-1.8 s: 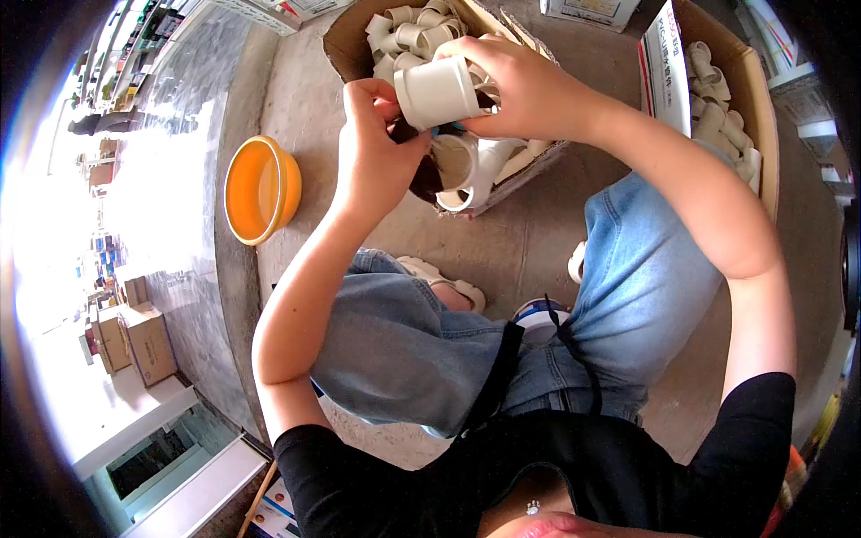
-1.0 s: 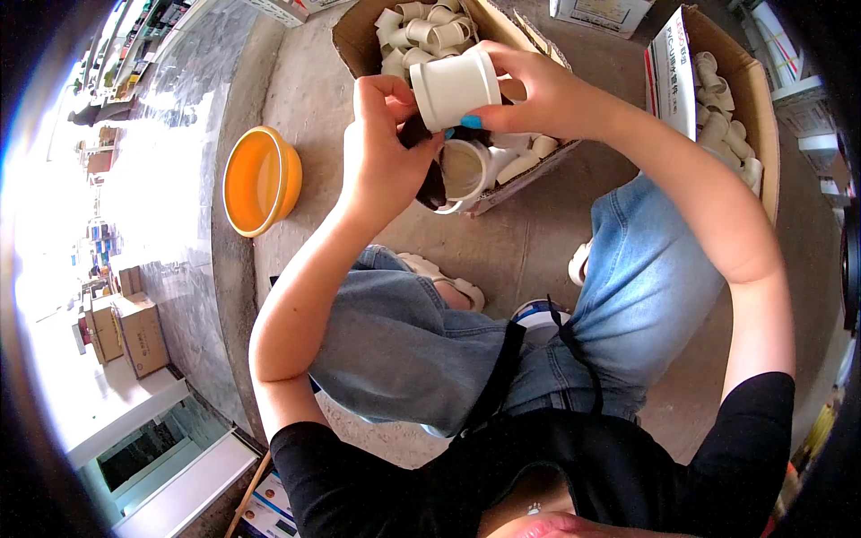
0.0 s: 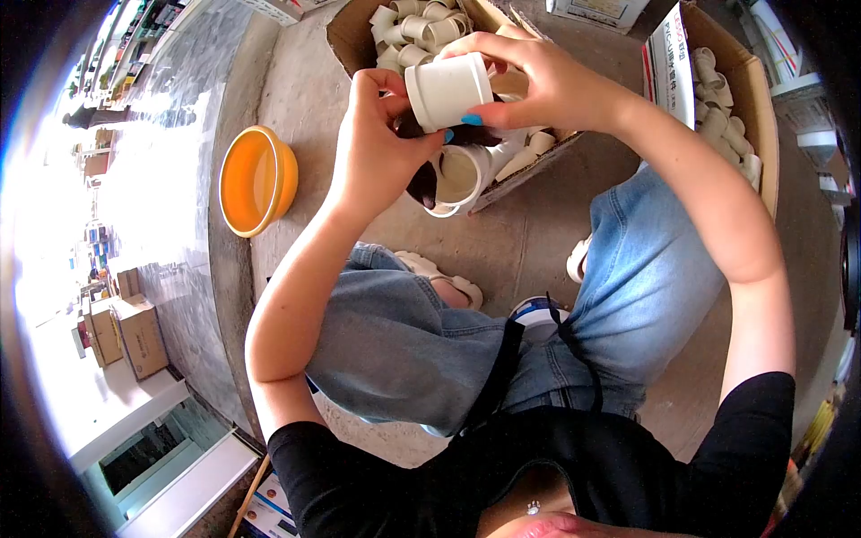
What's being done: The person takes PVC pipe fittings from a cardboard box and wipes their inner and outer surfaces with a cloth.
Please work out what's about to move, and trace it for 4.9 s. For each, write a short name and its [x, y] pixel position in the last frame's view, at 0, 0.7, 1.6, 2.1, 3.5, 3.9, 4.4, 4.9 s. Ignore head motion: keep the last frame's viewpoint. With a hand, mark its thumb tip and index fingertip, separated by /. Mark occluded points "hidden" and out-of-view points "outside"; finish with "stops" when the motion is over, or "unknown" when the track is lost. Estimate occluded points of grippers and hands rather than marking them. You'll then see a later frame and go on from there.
tied bunch of white PVC fittings: [464, 118] [457, 120] [454, 122] [447, 120] [447, 126] [452, 123] [438, 126] [430, 105]
dark brown cloth: [424, 155] [420, 143] [416, 160] [412, 162] [400, 134] [397, 168] [387, 158] [372, 154]
left hand: [440, 132]/[401, 92] [437, 125]/[397, 93] [436, 126]/[408, 82] [434, 119]/[394, 89] [456, 134]/[422, 87] [378, 86]/[416, 75] [325, 81]/[391, 70] [345, 79]/[377, 76]
right hand: [472, 121]/[457, 56] [458, 96]/[455, 95] [468, 117]/[450, 61] [460, 101]/[441, 69] [468, 136]/[428, 72] [531, 139]/[452, 65] [487, 153]/[450, 92] [487, 70]/[464, 54]

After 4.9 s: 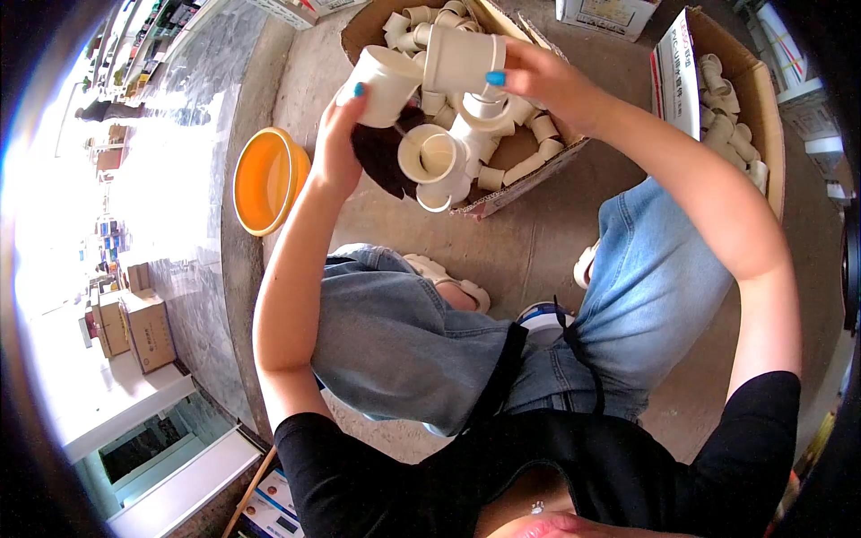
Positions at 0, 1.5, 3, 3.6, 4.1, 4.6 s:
tied bunch of white PVC fittings: [437, 110] [517, 131] [472, 112] [494, 107] [476, 115] [492, 117]
dark brown cloth: [382, 156] [467, 113] [425, 129] [462, 106] [437, 120] [451, 94]
left hand: [357, 84]/[388, 82] [453, 97]/[478, 50] [448, 143]/[427, 64] [447, 118]/[453, 58] [454, 138]/[429, 65] [439, 110]/[446, 66]
right hand: [490, 77]/[470, 61] [486, 50]/[472, 88] [489, 125]/[461, 66] [486, 130]/[477, 67] [473, 126]/[450, 67] [483, 131]/[468, 77]

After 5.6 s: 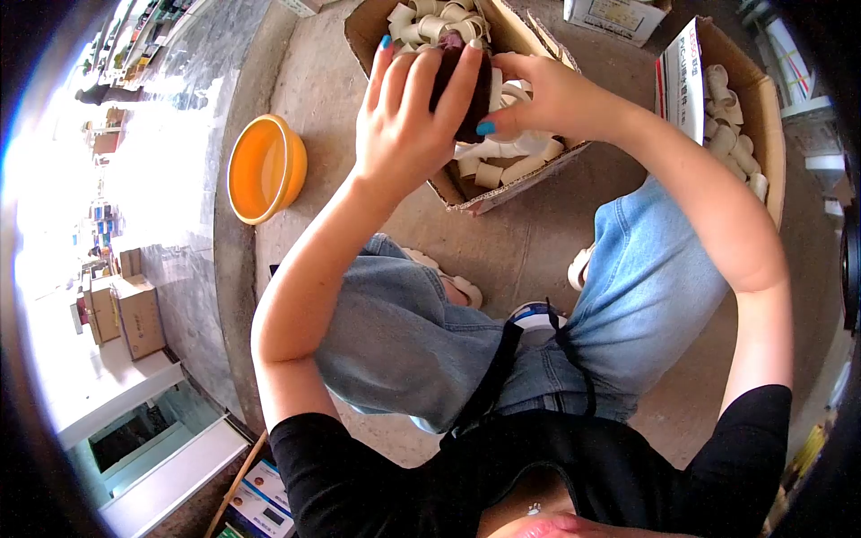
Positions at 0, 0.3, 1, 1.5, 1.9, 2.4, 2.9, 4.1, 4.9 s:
tied bunch of white PVC fittings: [504, 114] [505, 121] [492, 119] [484, 112] [487, 113] [490, 128] [485, 105] [488, 135] [481, 117]
dark brown cloth: [465, 91] [474, 97] [459, 98] [447, 100] [455, 95] [446, 118] [451, 107] [450, 107] [444, 95]
left hand: [451, 98]/[469, 58] [456, 111]/[461, 56] [435, 100]/[445, 56] [449, 118]/[434, 47] [432, 97]/[441, 60] [458, 133]/[432, 57] [440, 127]/[460, 52] [437, 114]/[442, 70] [423, 102]/[427, 56]
right hand: [486, 129]/[473, 74] [497, 121]/[478, 59] [469, 101]/[464, 87] [484, 110]/[465, 57] [469, 114]/[470, 73] [481, 110]/[452, 67] [475, 120]/[465, 75] [468, 139]/[473, 79] [470, 98]/[459, 81]

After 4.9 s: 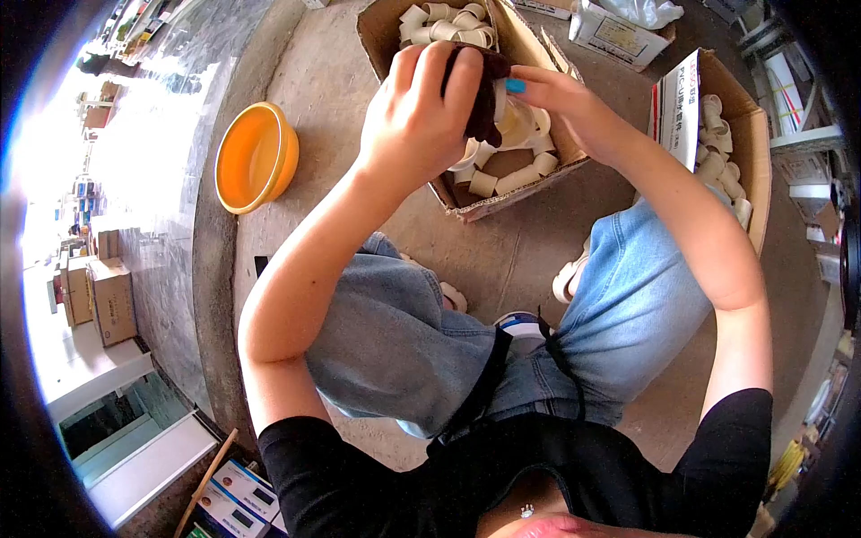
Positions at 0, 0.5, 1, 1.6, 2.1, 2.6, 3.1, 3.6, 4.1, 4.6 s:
tied bunch of white PVC fittings: [511, 121] [502, 124] [514, 125] [505, 112] [510, 103] [507, 113] [511, 66] [501, 70] [500, 65] [486, 81]
dark brown cloth: [482, 94] [468, 116] [489, 108] [465, 121] [471, 81] [475, 126] [478, 100] [391, 80] [529, 123] [552, 136]
left hand: [457, 98]/[474, 54] [474, 125]/[466, 64] [460, 115]/[484, 76] [474, 138]/[459, 72] [456, 102]/[453, 48] [493, 141]/[473, 82] [478, 74]/[474, 65] [350, 70]/[381, 53] [533, 149]/[496, 81] [567, 139]/[546, 95]
right hand: [506, 101]/[488, 85] [503, 136]/[493, 73] [497, 128]/[496, 102] [494, 127]/[495, 64] [488, 115]/[487, 42] [509, 146]/[501, 84] [542, 125]/[518, 59] [528, 71]/[539, 40] [539, 53]/[519, 73] [552, 73]/[518, 95]

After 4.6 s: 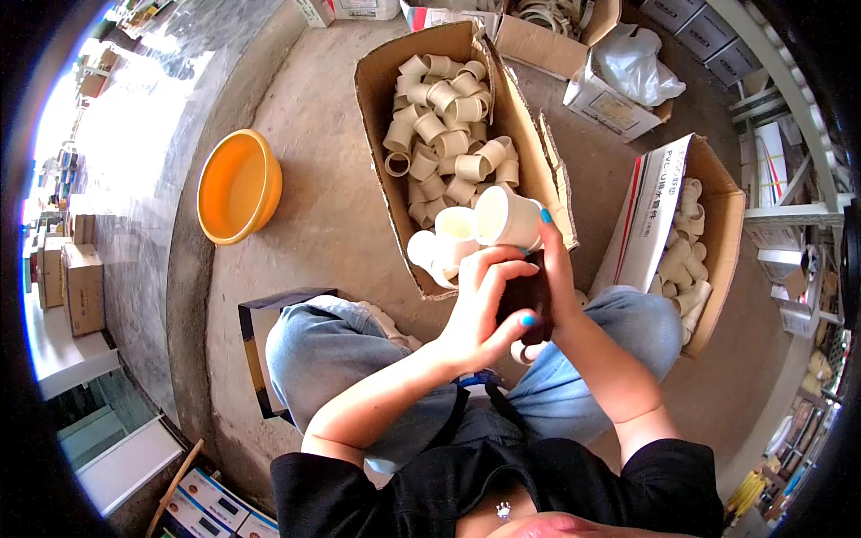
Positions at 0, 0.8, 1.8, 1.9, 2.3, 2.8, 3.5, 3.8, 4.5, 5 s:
tied bunch of white PVC fittings: [478, 229] [489, 230] [489, 257] [473, 271] [482, 277] [460, 272] [485, 279] [472, 287] [494, 253] [496, 256]
dark brown cloth: [525, 296] [523, 286] [583, 222] [538, 230] [479, 224] [491, 221] [508, 226] [487, 224] [509, 202] [509, 211]
left hand: [535, 322]/[529, 266] [523, 309]/[530, 291] [484, 239]/[478, 233] [515, 266]/[500, 244] [448, 218]/[480, 205] [485, 235]/[477, 210] [472, 226]/[486, 227] [446, 220]/[480, 222] [513, 259]/[471, 195] [494, 246]/[481, 233]
right hand: [540, 217]/[504, 231] [550, 224]/[519, 227] [632, 188]/[628, 188] [556, 217]/[566, 216] [477, 263]/[466, 232] [500, 243]/[498, 210] [494, 256]/[496, 222] [472, 261]/[470, 235] [527, 211]/[525, 208] [519, 233]/[516, 220]

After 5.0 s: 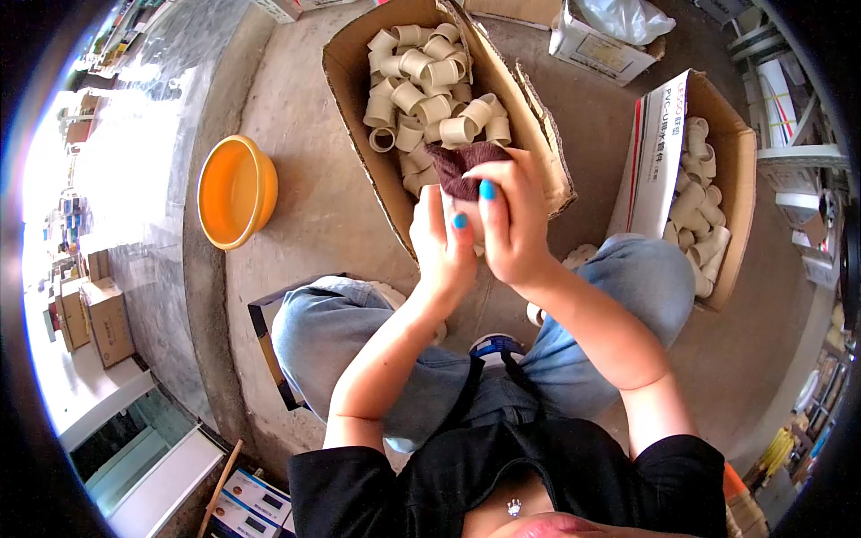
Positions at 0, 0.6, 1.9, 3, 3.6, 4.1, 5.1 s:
tied bunch of white PVC fittings: [464, 218] [477, 211] [437, 219] [438, 227] [452, 246] [449, 212] [429, 227]
dark brown cloth: [465, 167] [485, 148] [485, 183] [477, 223] [526, 312] [486, 222] [488, 276]
left hand: [460, 207]/[454, 195] [499, 254]/[440, 157] [358, 197]/[426, 168] [383, 190]/[424, 194] [448, 272]/[426, 191] [449, 217]/[431, 187] [406, 247]/[408, 195]
right hand: [480, 189]/[476, 176] [506, 153]/[498, 152] [480, 226]/[472, 193] [470, 247]/[450, 215] [472, 278]/[449, 248] [482, 243]/[467, 217] [453, 273]/[443, 225]

